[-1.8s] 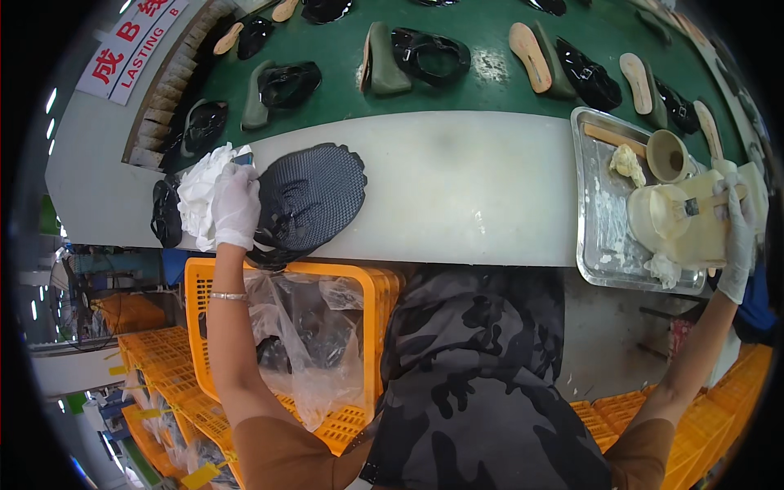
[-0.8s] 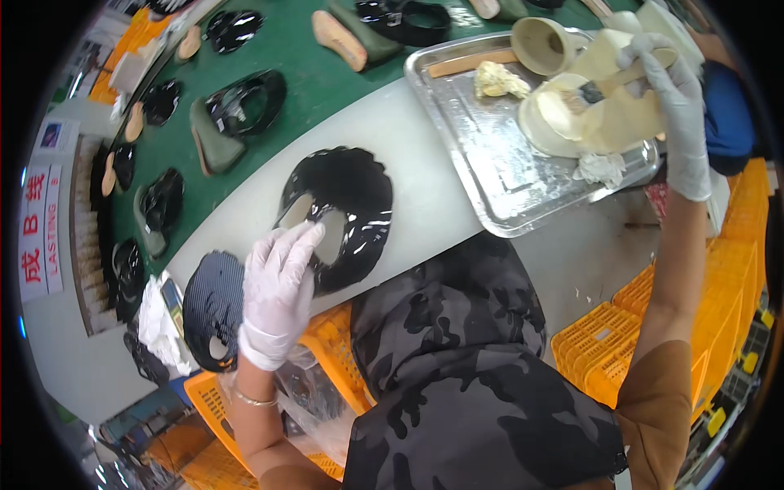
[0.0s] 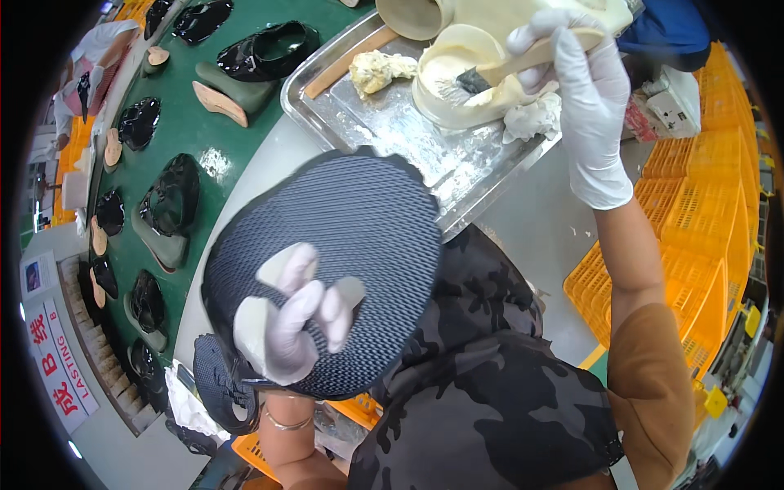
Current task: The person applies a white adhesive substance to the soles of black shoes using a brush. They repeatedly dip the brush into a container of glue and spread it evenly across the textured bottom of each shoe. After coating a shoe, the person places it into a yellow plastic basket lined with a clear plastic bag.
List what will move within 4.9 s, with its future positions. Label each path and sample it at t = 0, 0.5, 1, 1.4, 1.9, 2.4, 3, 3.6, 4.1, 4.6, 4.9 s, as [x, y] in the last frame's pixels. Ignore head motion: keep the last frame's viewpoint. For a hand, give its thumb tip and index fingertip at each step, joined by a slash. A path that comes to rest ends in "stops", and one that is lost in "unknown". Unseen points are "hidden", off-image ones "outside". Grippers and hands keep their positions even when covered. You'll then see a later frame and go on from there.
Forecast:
black glossy shoe upper with mesh lining: [328, 263] [424, 334] [418, 294] [406, 296] [391, 293] [368, 275] [363, 255] [341, 245] [317, 230] [332, 250] [319, 255]
wooden-handled glue brush: [527, 59] [502, 206] [486, 139] [481, 128] [439, 138] [559, 151] [562, 148] [497, 134] [502, 172] [512, 198] [488, 203]
left hand: [306, 294]/[313, 245] [400, 287]/[425, 279] [401, 290]/[416, 272] [385, 299]/[399, 267] [372, 302]/[382, 268] [334, 291]/[348, 255] [340, 283]/[328, 240] [327, 279]/[296, 236] [322, 274]/[292, 244] [338, 275]/[329, 237] [351, 254]/[334, 208]
right hand: [555, 31]/[537, 22] [428, 210]/[417, 157] [454, 182]/[439, 143] [466, 163]/[450, 136] [428, 144]/[421, 125] [601, 148]/[565, 118] [616, 134]/[591, 109] [541, 94]/[528, 87] [518, 140]/[510, 122] [498, 207]/[495, 163] [470, 226]/[475, 180]

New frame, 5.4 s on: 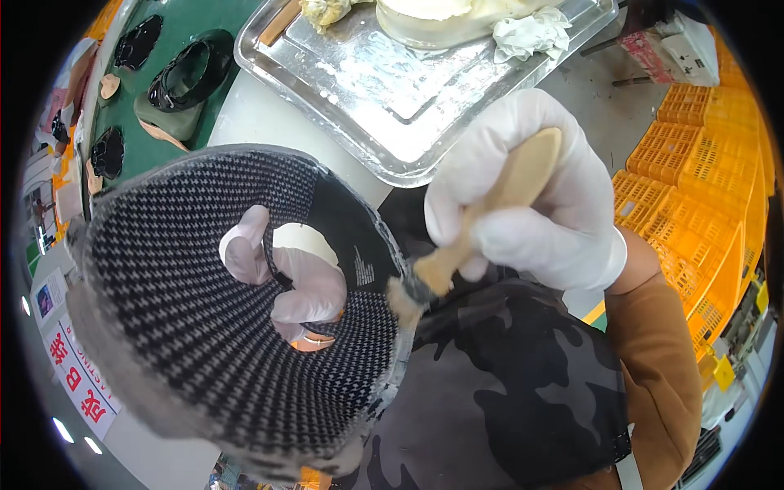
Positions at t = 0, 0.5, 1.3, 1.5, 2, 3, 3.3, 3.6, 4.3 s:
black glossy shoe upper with mesh lining: [245, 300] [264, 267] [298, 168] [304, 162] [307, 114] hidden hidden hidden hidden
wooden-handled glue brush: [478, 227] [460, 157] [487, 6] [487, 6] [487, 6] [487, 6] [487, 6] [487, 6] [496, 1]
left hand: [285, 307]/[249, 309] [292, 302]/[248, 260] [270, 212]/[254, 170] [278, 210]/[258, 167] [345, 176]/[274, 137] [290, 115]/[262, 94] [284, 111]/[261, 90] [280, 106]/[258, 89] [278, 317]/[252, 306]
right hand: [481, 237]/[467, 147] [444, 173]/[455, 102] [580, 37]/[580, 20] [515, 152]/[501, 155] [446, 141]/[389, 162] unknown

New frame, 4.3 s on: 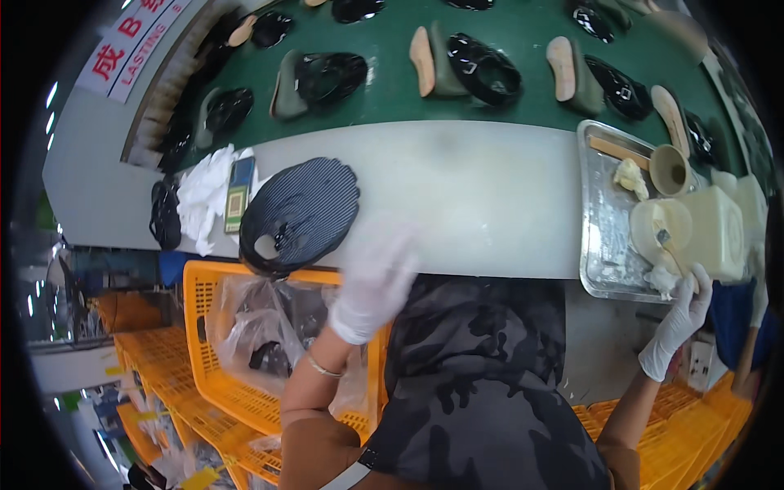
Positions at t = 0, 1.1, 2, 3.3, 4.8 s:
black glossy shoe upper with mesh lining: [301, 213] [357, 128] [484, 177] [547, 302] [547, 253]
wooden-handled glue brush: [673, 251] [681, 256] [695, 247] [676, 253] [683, 294]
left hand: [404, 257]/[407, 226] [304, 156]/[284, 147] [472, 207]/[497, 189] [548, 290]/[560, 289] [544, 267]/[551, 227]
right hand: [687, 277]/[692, 265] [669, 261]/[683, 250] [705, 253]/[700, 243] [685, 258]/[679, 242] [706, 297]/[700, 284]

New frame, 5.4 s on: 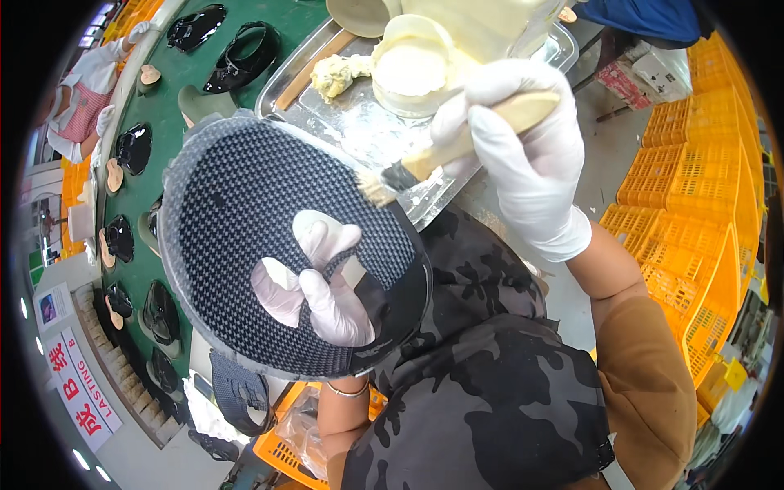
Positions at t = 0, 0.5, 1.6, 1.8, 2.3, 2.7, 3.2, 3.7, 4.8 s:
black glossy shoe upper with mesh lining: [294, 249] [283, 265] [282, 294] [275, 297] [314, 222] [303, 226] [336, 254] [347, 284] [348, 293]
wooden-handled glue brush: [456, 147] [444, 188] [464, 219] [450, 241] [469, 104] [458, 82] [465, 85] stops
crumpled white rag: [478, 89] [478, 89] [478, 89] [478, 89] [478, 89] [478, 89] [488, 107] [460, 168] [347, 195]
left hand: [303, 280]/[253, 257] [319, 282]/[277, 255] [310, 298]/[280, 318] [309, 302]/[279, 301] [302, 280]/[273, 249] [302, 278]/[287, 252] [310, 309]/[311, 277] [315, 333]/[326, 301] [334, 328]/[344, 302]
right hand: [482, 112]/[480, 83] [442, 161]/[434, 121] [464, 221]/[475, 156] [438, 252]/[448, 190] [509, 88]/[518, 59] [500, 85]/[495, 68] [517, 103]/[520, 76] [498, 175]/[496, 159] [375, 223]/[368, 207]

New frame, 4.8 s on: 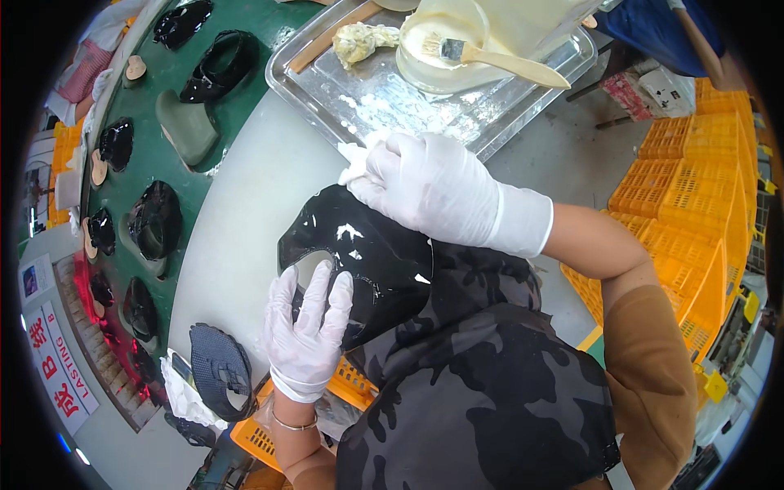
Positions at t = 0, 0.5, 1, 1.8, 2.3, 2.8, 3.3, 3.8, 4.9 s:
black glossy shoe upper with mesh lining: [358, 263] [351, 260] [250, 267] [288, 211] outside outside outside stops
wooden-handled glue brush: [496, 60] [496, 60] [496, 60] [496, 60] [496, 60] [496, 60] [496, 60] [472, 55] [505, 46]
crumpled white rag: [360, 159] [411, 174] [549, 70] [540, 75] stops
left hand: [329, 309]/[343, 279] [328, 309]/[338, 282] [245, 312]/[215, 273] [314, 251]/[271, 218] [291, 110]/[269, 93] [295, 128]/[271, 105] [297, 128]/[275, 105] [290, 122]/[268, 101] [213, 383]/[202, 384]
right hand: [385, 194]/[380, 176] [443, 203]/[436, 193] [550, 84]/[535, 64] [398, 229]/[355, 256] unknown

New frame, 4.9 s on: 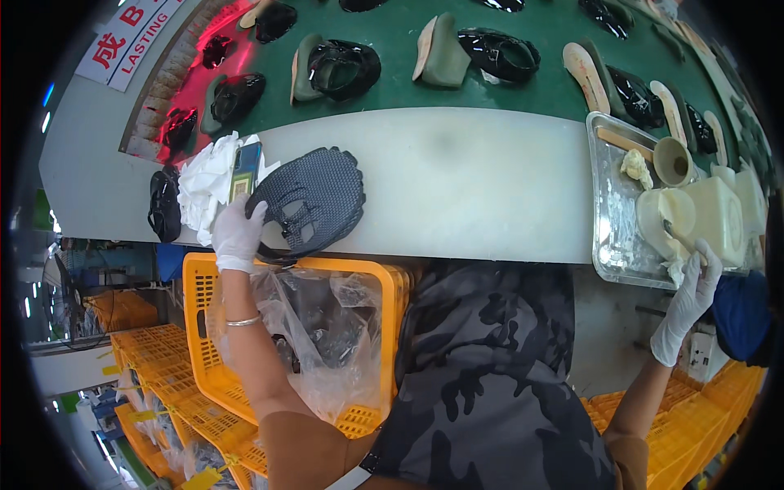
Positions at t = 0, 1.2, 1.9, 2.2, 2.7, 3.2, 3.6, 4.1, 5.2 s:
black glossy shoe upper with mesh lining: [309, 202] [575, 188] [597, 215] [674, 205] [672, 278] [678, 272] [684, 274] [686, 270] [710, 260]
wooden-handled glue brush: [677, 241] [675, 248] [671, 236] [689, 245] [673, 275] [686, 255] [683, 250] [672, 260] [674, 271]
left hand: [255, 203]/[242, 193] [478, 267]/[501, 242] [461, 215]/[480, 200] [541, 196]/[550, 168] [592, 284]/[596, 287] [595, 278]/[594, 281] [597, 274]/[588, 278] [590, 265]/[584, 253] [603, 238]/[611, 202]
right hand: [693, 259]/[701, 244] [682, 259]/[689, 247] [689, 239]/[691, 229] [720, 250]/[714, 238] [685, 242]/[704, 225] [698, 246]/[704, 236] [704, 245]/[705, 240] [698, 260]/[701, 248] [716, 284]/[715, 273]

